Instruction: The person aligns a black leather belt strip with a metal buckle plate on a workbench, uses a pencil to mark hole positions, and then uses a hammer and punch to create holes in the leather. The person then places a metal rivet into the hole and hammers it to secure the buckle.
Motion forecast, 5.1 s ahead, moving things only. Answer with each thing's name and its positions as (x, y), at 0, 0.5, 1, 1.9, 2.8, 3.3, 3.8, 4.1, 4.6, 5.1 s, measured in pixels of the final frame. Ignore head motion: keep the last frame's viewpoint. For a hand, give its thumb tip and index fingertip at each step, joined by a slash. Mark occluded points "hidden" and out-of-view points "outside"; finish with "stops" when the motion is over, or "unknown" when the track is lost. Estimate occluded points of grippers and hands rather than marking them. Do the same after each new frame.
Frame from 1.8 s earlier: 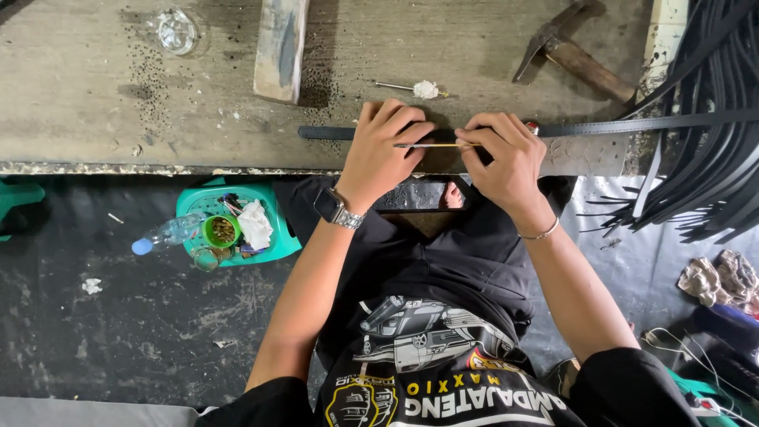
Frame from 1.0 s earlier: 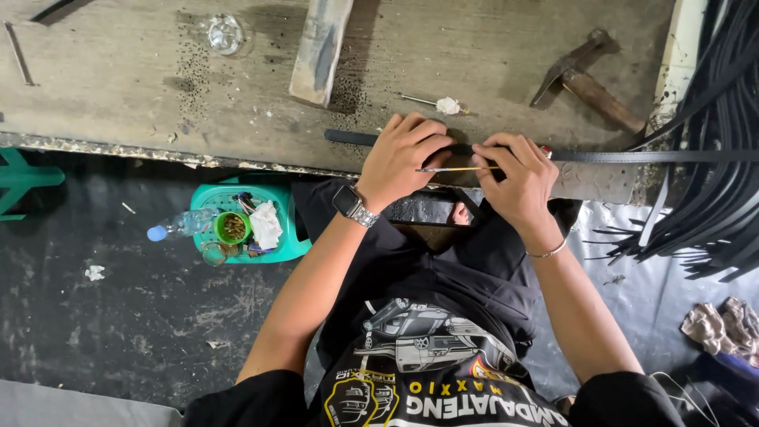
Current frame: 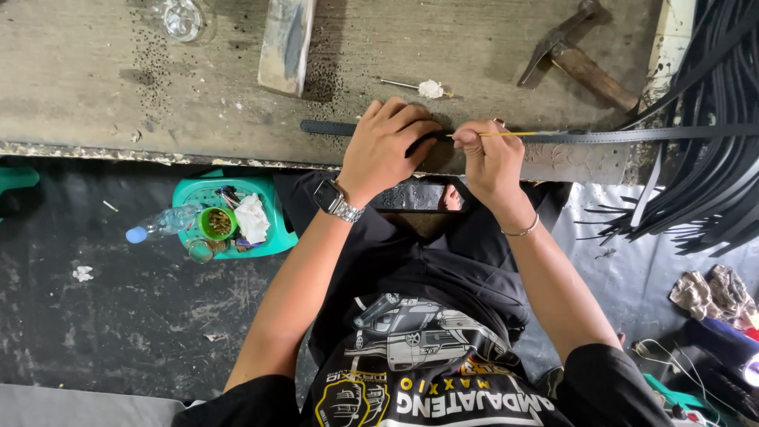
thin wooden-handled brush: (498, 134) (488, 136) (523, 127) (505, 143) (520, 173) (518, 173) (532, 171) (558, 149) (534, 137) (507, 147)
long black leather strap: (563, 138) (557, 136) (561, 137) (558, 128) (581, 136) (576, 139) (571, 139) stops
left hand: (439, 135)/(436, 129) (440, 134)/(436, 128) (440, 135)/(437, 129) (440, 130)/(438, 126) (438, 135)/(436, 131) (460, 140)/(457, 133) (473, 140)/(473, 129) stops
right hand: (465, 132)/(456, 138) (453, 130)/(451, 137) (474, 125)/(465, 138) (464, 132)/(467, 142) (493, 135)/(490, 140) (492, 138)/(487, 143) (510, 134)/(498, 130) (525, 137)/(508, 136) (494, 134)/(484, 137) (481, 134)/(477, 140)

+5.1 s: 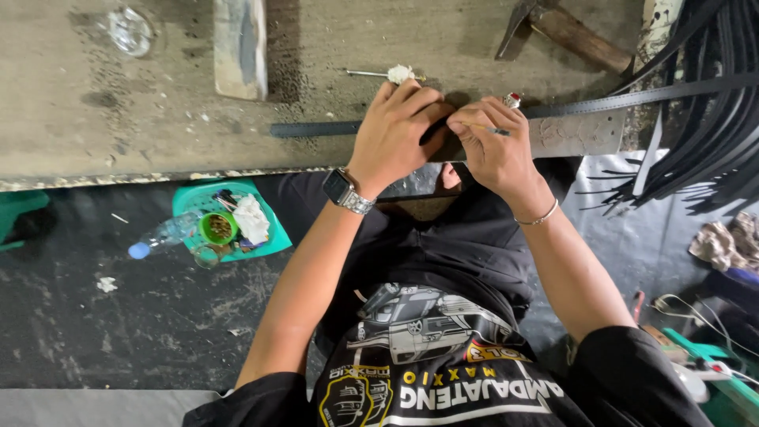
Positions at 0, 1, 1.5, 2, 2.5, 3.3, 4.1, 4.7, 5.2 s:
thin wooden-handled brush: (486, 128) (530, 114) (499, 134) (568, 116) (557, 117) (571, 124) (540, 120) (582, 112) (599, 96)
long black leather strap: (551, 110) (567, 112) (566, 111) (590, 111) (584, 111) (583, 108) (577, 109) (595, 106) (602, 104)
left hand: (447, 121)/(444, 109) (456, 122)/(459, 118) (454, 121)/(458, 117) (458, 121)/(459, 120) (486, 119)/(476, 112) (487, 119)/(483, 111) (484, 120)/(475, 116) (495, 116)/(492, 118) (495, 116)/(481, 129)
right hand: (456, 118)/(454, 124) (488, 117)/(478, 118) (471, 118)/(467, 121) (520, 112)/(505, 121) (518, 112)/(504, 115) (525, 114)/(516, 115) (495, 113)/(494, 115) (535, 108)/(524, 111) (541, 102)/(526, 107)

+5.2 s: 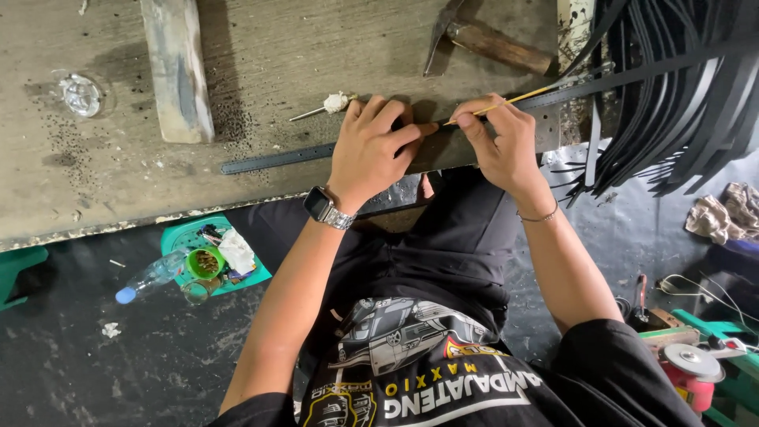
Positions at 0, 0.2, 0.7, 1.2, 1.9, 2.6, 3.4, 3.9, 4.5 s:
thin wooden-handled brush: (516, 98) (517, 101) (502, 110) (484, 118) (564, 105) (469, 94) (397, 114) (396, 108) (398, 96)
long black leather strap: (519, 106) (521, 106) (517, 108) (513, 109) (501, 116) (488, 105) (483, 108) (480, 103) (499, 99)
long black leather strap: (563, 75) (563, 75) (563, 75) (563, 75) (563, 75) (563, 75) (503, 107) (419, 121) (422, 123)
left hand: (424, 129)/(414, 142) (422, 129)/(413, 141) (423, 129)/(415, 139) (422, 130)/(426, 132) (420, 133)/(423, 128) (391, 117)/(408, 123) (391, 124)/(405, 127) (390, 148)/(397, 131) (388, 148)/(398, 132)
right hand: (463, 111)/(453, 116) (464, 111)/(456, 116) (457, 116)/(453, 120) (448, 119)/(448, 124) (500, 117)/(480, 126) (453, 131)/(449, 126) (436, 136)/(434, 122) stops

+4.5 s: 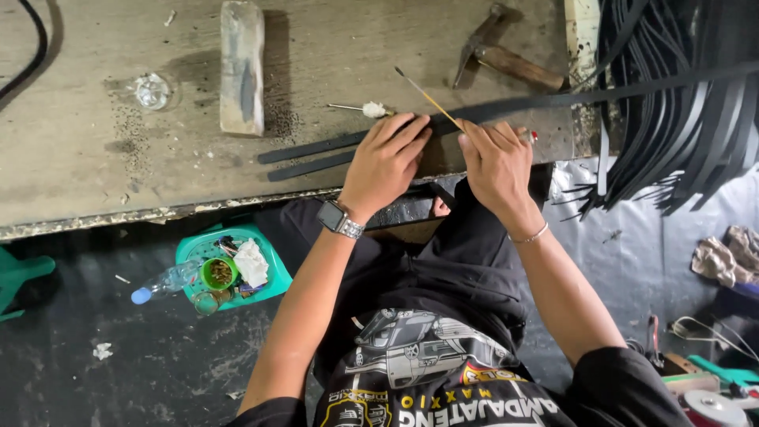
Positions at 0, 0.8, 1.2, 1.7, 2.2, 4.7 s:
thin wooden-handled brush: (432, 101) (428, 99) (349, 103) (301, 51) (288, 86) (288, 86)
long black leather strap: (522, 104) (516, 111) (506, 114) (494, 118) (489, 110) (501, 110)
long black leather strap: (448, 130) (534, 121) (507, 129) (496, 132) (494, 125) (386, 30)
left hand: (419, 147)/(430, 132) (423, 148)/(425, 138) (421, 150)/(414, 141) (409, 153)/(410, 143) (413, 144)/(413, 141) (405, 126)/(397, 123)
right hand: (461, 137)/(460, 122) (469, 132)/(458, 115) (391, 107)/(379, 102) (297, 96)/(293, 95) (366, 171)/(356, 154) unknown

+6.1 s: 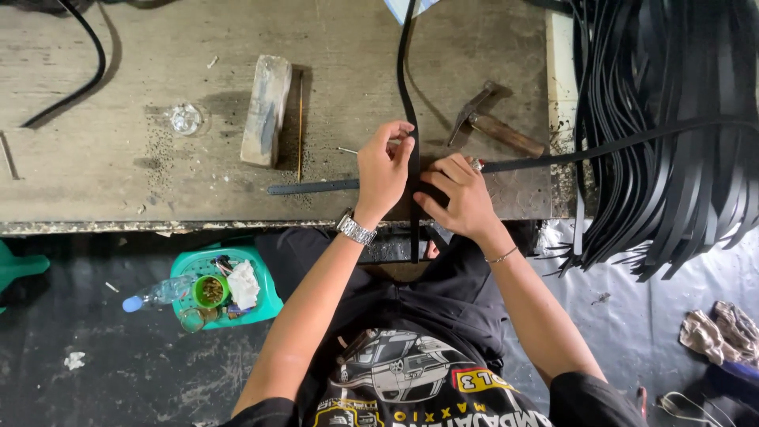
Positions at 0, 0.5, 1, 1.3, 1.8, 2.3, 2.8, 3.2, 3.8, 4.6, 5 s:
long black leather strap: (504, 166) (506, 164) (505, 165) (505, 165) (500, 166) (498, 165) (493, 165) (485, 166) (487, 164) (491, 166) (494, 168)
long black leather strap: (403, 85) (402, 77) (401, 74) (401, 73) (403, 81) (401, 77) (401, 90) (403, 103) (402, 100) (397, 89) (397, 88)
left hand: (408, 136)/(411, 129) (410, 133)/(413, 128) (410, 124)/(410, 119) (408, 123)/(407, 117) (393, 167)/(395, 152) (390, 177)/(391, 173) (370, 172)/(384, 174) (351, 174)/(368, 176) (357, 171)/(367, 170) (360, 171)/(367, 165) (369, 168)/(364, 158)
right hand: (415, 193)/(421, 180) (417, 192)/(421, 180) (417, 184)/(421, 172) (411, 191)/(414, 164) (409, 191)/(409, 165) (404, 201)/(406, 165) (407, 200)/(406, 166) (402, 202)/(405, 162) (399, 205)/(404, 164) (403, 199)/(403, 168) (402, 202)/(404, 174)

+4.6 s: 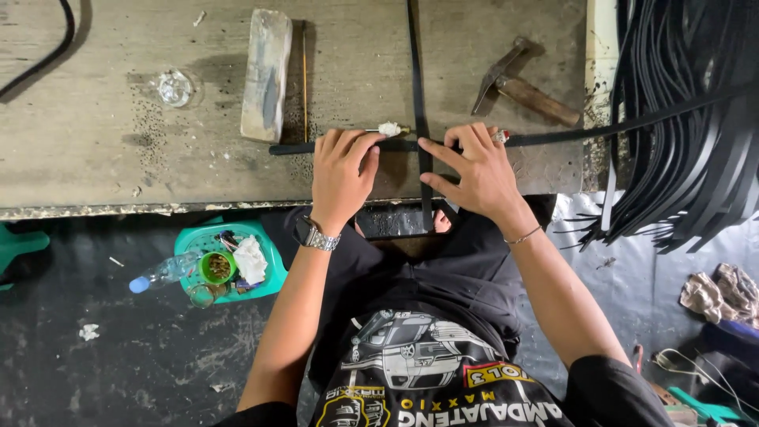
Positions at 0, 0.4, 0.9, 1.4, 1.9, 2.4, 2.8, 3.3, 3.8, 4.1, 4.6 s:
metal punch with white wrapping: (387, 129) (387, 129) (390, 144) (400, 142) (407, 153) (405, 149) (396, 143) (382, 159) (391, 185) (395, 195) (401, 201)
left hand: (375, 147)/(382, 140) (384, 143)/(379, 132) (394, 137)/(391, 123) (395, 135)/(395, 122) (398, 131)/(405, 127) (393, 126)/(401, 122) (389, 133)/(393, 118) (391, 134)/(387, 116) (386, 145)/(384, 128) stops
right hand: (421, 176)/(421, 142) (421, 180)/(423, 149) (424, 179)/(423, 151) (424, 177)/(425, 151) (423, 178)/(426, 150) (424, 178)/(427, 152) (426, 175)/(425, 149) (422, 174)/(424, 146) (424, 175)/(426, 149) (426, 178)/(427, 156) (426, 184)/(427, 164)

